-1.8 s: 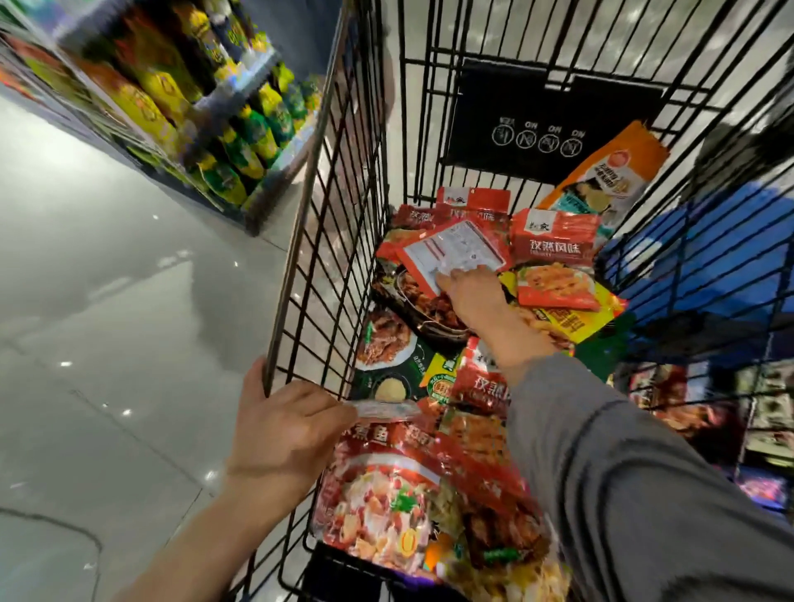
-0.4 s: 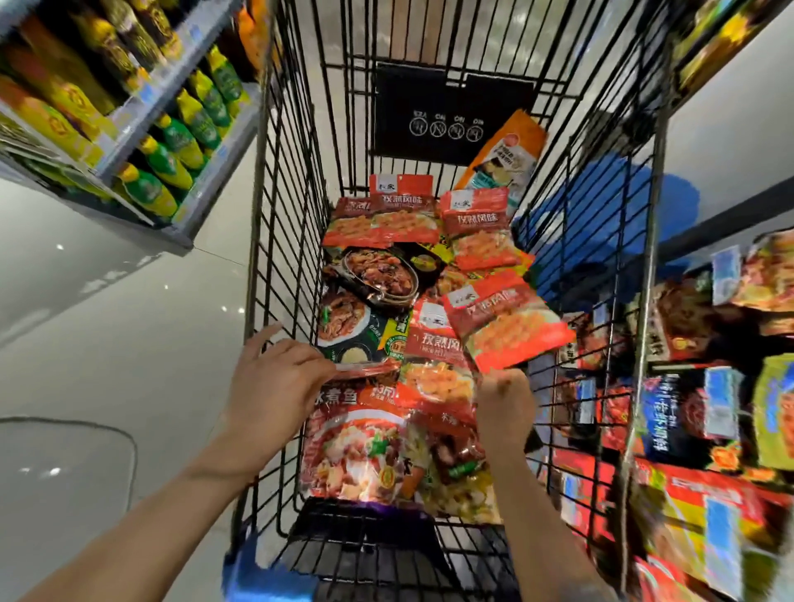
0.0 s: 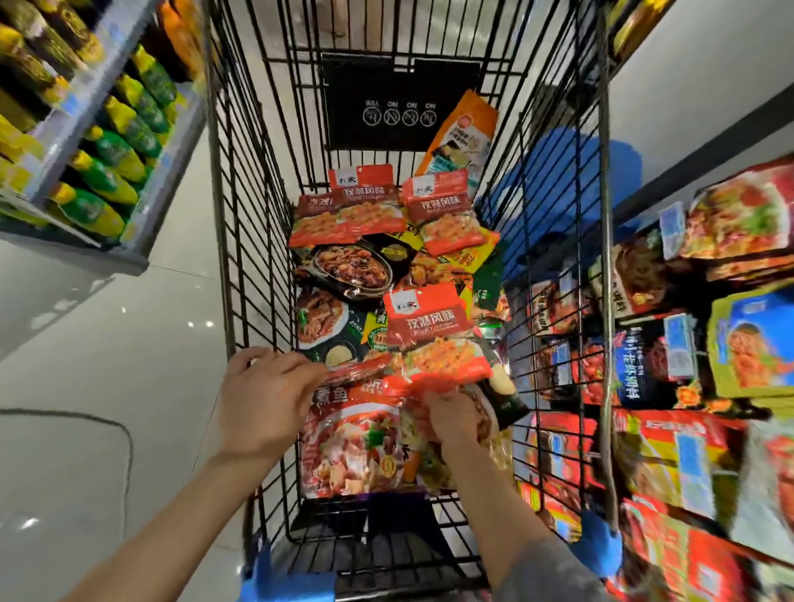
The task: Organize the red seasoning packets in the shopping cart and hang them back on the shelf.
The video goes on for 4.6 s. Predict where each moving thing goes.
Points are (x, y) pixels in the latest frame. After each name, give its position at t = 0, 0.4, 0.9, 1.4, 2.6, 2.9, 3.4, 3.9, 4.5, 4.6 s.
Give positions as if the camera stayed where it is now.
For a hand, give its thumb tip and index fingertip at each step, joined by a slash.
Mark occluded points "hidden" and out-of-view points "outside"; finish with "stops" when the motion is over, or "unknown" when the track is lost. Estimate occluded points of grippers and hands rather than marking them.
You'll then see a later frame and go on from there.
red cumin seasoning packet: (447, 215) (447, 215) (447, 215) (440, 215) (425, 365) (424, 368) (431, 334) (431, 334) (422, 365) (420, 366)
red cumin seasoning packet: (357, 371) (356, 364) (354, 354) (345, 351) (345, 360) (344, 357) (354, 376) (344, 376) stops
left hand: (321, 376)/(324, 379) (321, 379)/(321, 378) (313, 370)/(315, 370) (310, 371)/(308, 370) (317, 373)/(311, 380) (317, 368)/(313, 376) (323, 371)/(323, 368) (316, 384)/(313, 382) (304, 388)/(304, 388) (306, 388)/(305, 387)
right hand: (420, 380)/(420, 402) (433, 288)/(427, 271) (440, 296)/(445, 283) (439, 250)/(441, 236) (438, 330)/(424, 296) (453, 332)/(442, 313) (387, 358)/(386, 365) (347, 358)/(342, 336) (428, 329)/(437, 307) (433, 348)/(449, 328)

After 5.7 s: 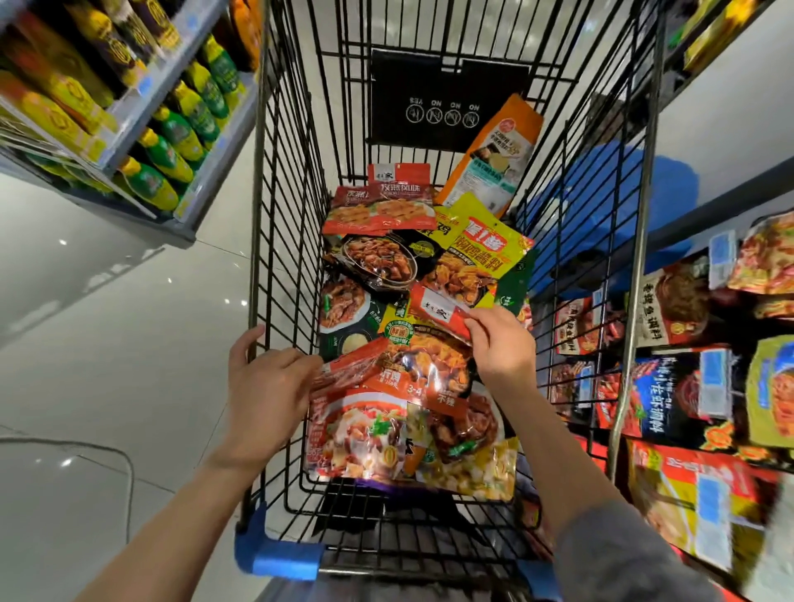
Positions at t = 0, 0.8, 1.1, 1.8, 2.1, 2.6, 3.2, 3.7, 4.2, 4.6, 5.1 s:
red cumin seasoning packet: (443, 313) (651, 557) hidden hidden hidden hidden hidden hidden hidden hidden hidden
red cumin seasoning packet: (351, 369) (463, 496) outside hidden hidden hidden hidden hidden hidden hidden hidden
left hand: (316, 372)/(317, 369) (416, 428)/(461, 437) unknown
right hand: (471, 318)/(464, 317) outside unknown

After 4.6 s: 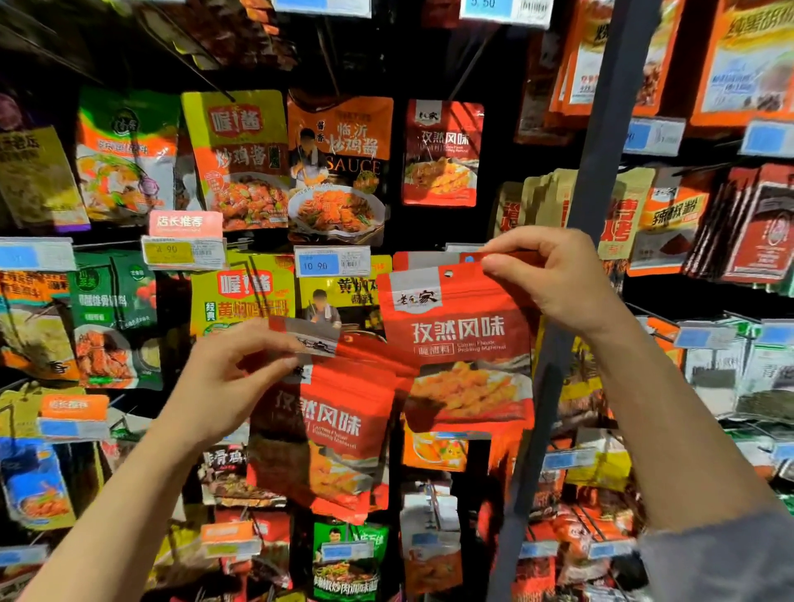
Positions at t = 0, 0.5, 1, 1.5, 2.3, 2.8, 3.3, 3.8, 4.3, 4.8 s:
red cumin seasoning packet: (360, 348) (388, 318) (400, 344) hidden hidden hidden hidden hidden hidden hidden
red cumin seasoning packet: (459, 348) (456, 324) (475, 316) (452, 346) (457, 332) (481, 275) (467, 122) (469, 126) (467, 113) (473, 112)
red cumin seasoning packet: (323, 428) (387, 404) (346, 424) (366, 421) (383, 389) (407, 333) (390, 237) (397, 230) (400, 229) (406, 225)
left hand: (305, 359)/(319, 344) (343, 340)/(353, 329) (315, 368)/(331, 352) (331, 348)/(344, 337) (338, 323)/(345, 303) (360, 265)/(368, 254) (345, 173)/(362, 154) (357, 168)/(372, 154) (365, 167)/(378, 155) (372, 162)/(386, 147)
right hand: (482, 255)/(479, 253) (441, 290)/(443, 286) (501, 254)/(497, 251) (430, 294)/(425, 295) (436, 277)/(414, 273) (470, 207)/(454, 193) (521, 45)/(536, 26) (523, 44)/(551, 40) (525, 26)/(554, 19) (524, 25)/outside

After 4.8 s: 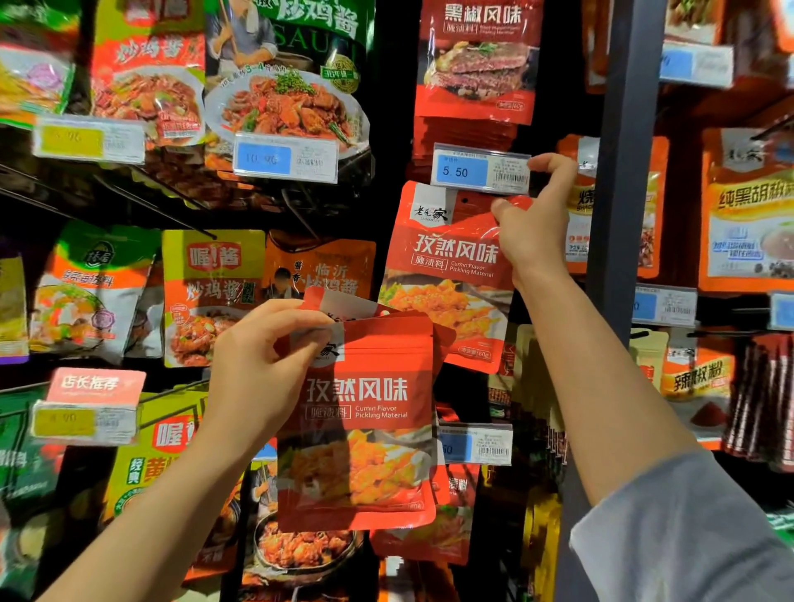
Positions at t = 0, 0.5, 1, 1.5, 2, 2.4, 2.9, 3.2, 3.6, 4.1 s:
red cumin seasoning packet: hidden hidden hidden hidden (447, 319) (456, 272) (451, 288) (450, 275) (465, 232) (465, 232)
red cumin seasoning packet: (449, 273) (442, 275) (446, 282) (442, 278) (453, 241) hidden hidden hidden hidden hidden
red cumin seasoning packet: (357, 416) (353, 418) (355, 416) (364, 416) (380, 448) (326, 394) (316, 412) (339, 405) (431, 383) (394, 376)
left hand: (321, 332)/(336, 319) (317, 334)/(331, 322) (319, 332)/(333, 318) (321, 334)/(335, 320) (351, 346)/(368, 333) (286, 286)/(304, 266) (271, 305)/(294, 290) (293, 302)/(316, 288) (381, 280)/(383, 251) (343, 279)/(327, 278)
right hand: (500, 194)/(529, 169) (493, 200)/(530, 153) (492, 212)/(527, 160) (473, 268)/(484, 249) (504, 287)/(496, 281) (513, 209)/(511, 210) (507, 223)/(501, 231) (480, 248)/(509, 212) (478, 283)/(476, 274) (488, 272)/(479, 271)

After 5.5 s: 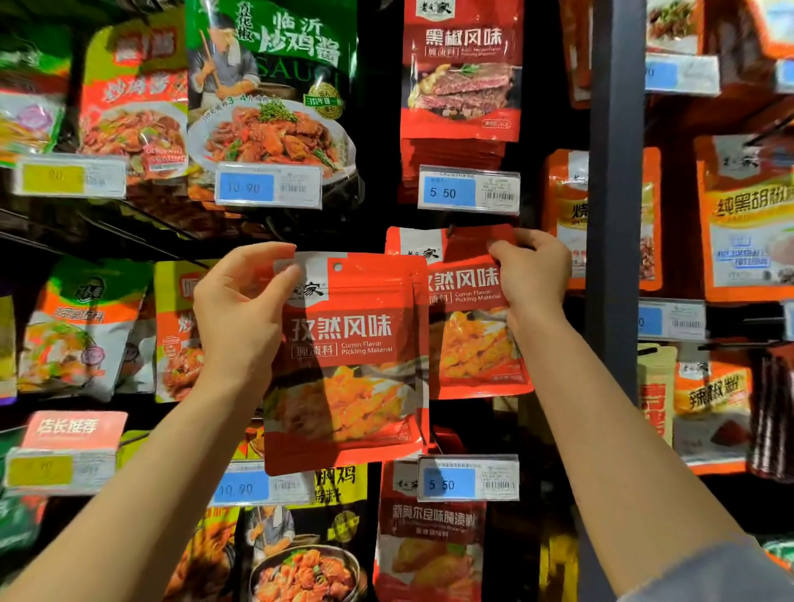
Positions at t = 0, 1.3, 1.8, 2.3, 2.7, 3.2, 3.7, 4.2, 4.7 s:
red cumin seasoning packet: (347, 360) (332, 355) (360, 352) (446, 316) (454, 300) (443, 315) (438, 312) (429, 329) hidden
left hand: (299, 261)/(294, 246) (295, 245)/(283, 233) (324, 254)/(315, 243) (405, 220)/(394, 208) (431, 262)/(412, 212) (434, 303)/(406, 241) (427, 345)/(414, 274) (276, 499)/(273, 463) unknown
right hand: (493, 233)/(502, 231) (509, 250)/(506, 254) (507, 266)/(505, 270) (489, 250)/(502, 237) (502, 241)/(512, 227) (450, 286)/(472, 250) (427, 326)/(451, 270) (287, 497)/(287, 445) unknown

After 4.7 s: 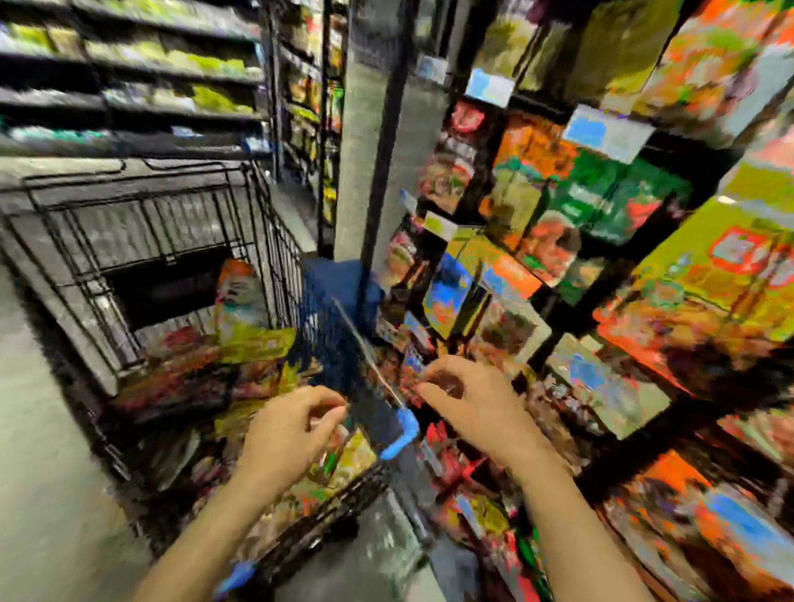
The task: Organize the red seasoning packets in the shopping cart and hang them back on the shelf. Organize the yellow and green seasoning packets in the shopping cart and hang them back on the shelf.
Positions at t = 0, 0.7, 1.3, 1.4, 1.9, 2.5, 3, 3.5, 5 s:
yellow braised chicken sauce packet: hidden (239, 393) (255, 404) (251, 399) (246, 418) (238, 401) (238, 401) hidden hidden
yellow braised chicken sauce packet: (257, 354) (257, 354) (257, 354) (257, 354) (257, 354) (251, 342) (273, 459) (265, 445) (253, 485)
black and yellow sauce packet: hidden (168, 349) (168, 349) (168, 349) (168, 349) (168, 349) (168, 349) (168, 349) (267, 394)
left hand: (344, 410)/(343, 410) (145, 437)/(116, 398) (142, 416)/(121, 393) (143, 420)/(124, 392) (146, 416)/(131, 386) (145, 408)/(129, 389) (146, 418)/(132, 391) (145, 416)/(131, 384) (218, 431)/(191, 436)
right hand: (414, 384)/(417, 380) (234, 418)/(246, 407) (302, 463)/(273, 439) (288, 443)/(264, 427) (268, 445)/(274, 447) (264, 359)/(257, 361) (322, 457)/(325, 464) (232, 387)/(238, 368) (275, 375)/(267, 357)

